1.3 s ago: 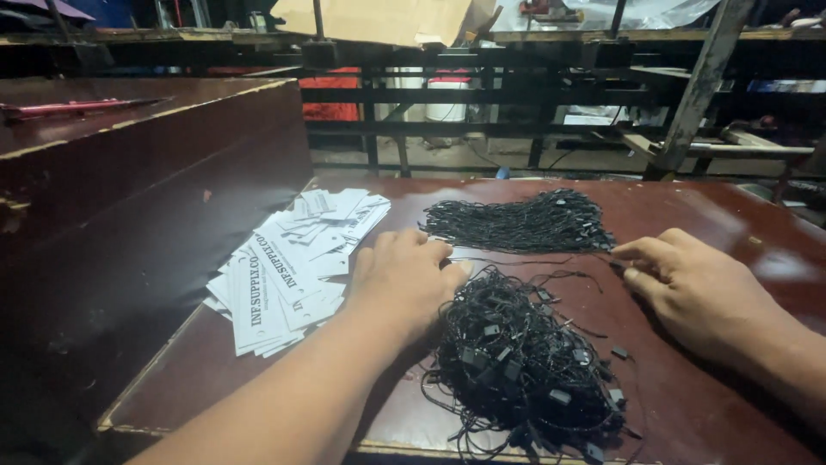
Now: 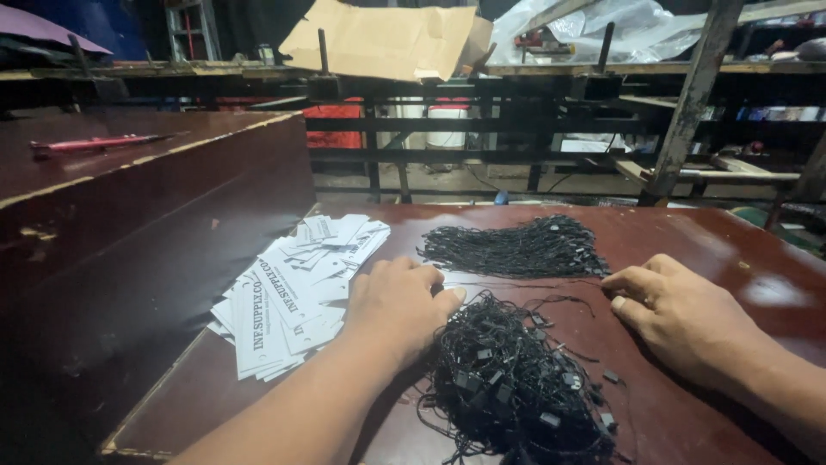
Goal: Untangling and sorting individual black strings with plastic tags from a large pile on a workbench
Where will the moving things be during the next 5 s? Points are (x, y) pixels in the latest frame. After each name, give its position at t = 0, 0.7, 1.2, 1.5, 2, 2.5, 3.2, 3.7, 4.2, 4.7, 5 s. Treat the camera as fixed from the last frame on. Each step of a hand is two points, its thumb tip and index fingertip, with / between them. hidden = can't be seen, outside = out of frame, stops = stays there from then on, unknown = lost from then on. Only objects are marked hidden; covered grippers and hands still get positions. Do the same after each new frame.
left hand: (461, 287)/(439, 288) (460, 287)/(440, 290) (464, 286)/(439, 290) (461, 286)/(440, 292) (463, 287)/(440, 293) (461, 288)/(440, 293) (464, 287)/(437, 295) (435, 244)/(426, 294) (435, 246)/(424, 294) (434, 247)/(411, 294) (434, 247)/(409, 291)
right hand: (616, 298)/(602, 289) (616, 300)/(602, 291) (616, 297)/(604, 289) (618, 296)/(604, 286) (617, 297)/(604, 284) (630, 294)/(619, 278) (611, 309)/(607, 303) (561, 344)/(544, 327) (547, 339)/(524, 321) (546, 326)/(560, 335) (552, 316)/(575, 333)

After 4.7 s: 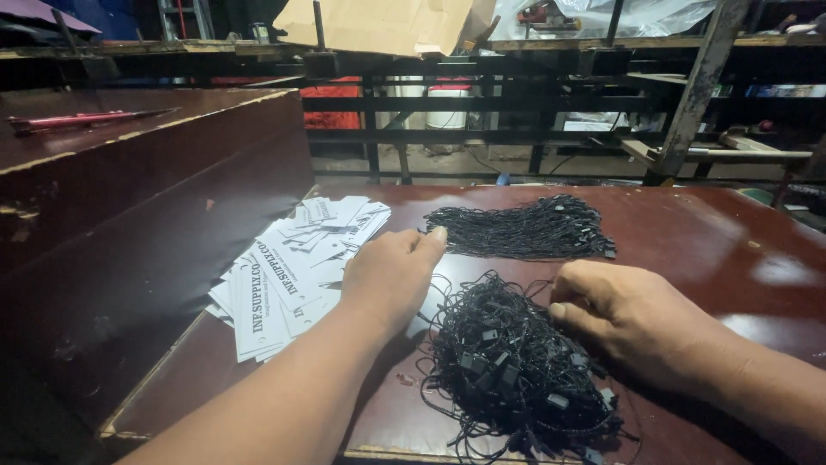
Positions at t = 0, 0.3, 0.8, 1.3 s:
right hand: (552, 307)/(566, 316) (558, 297)/(582, 314) (572, 283)/(584, 298) (573, 285)/(584, 298)

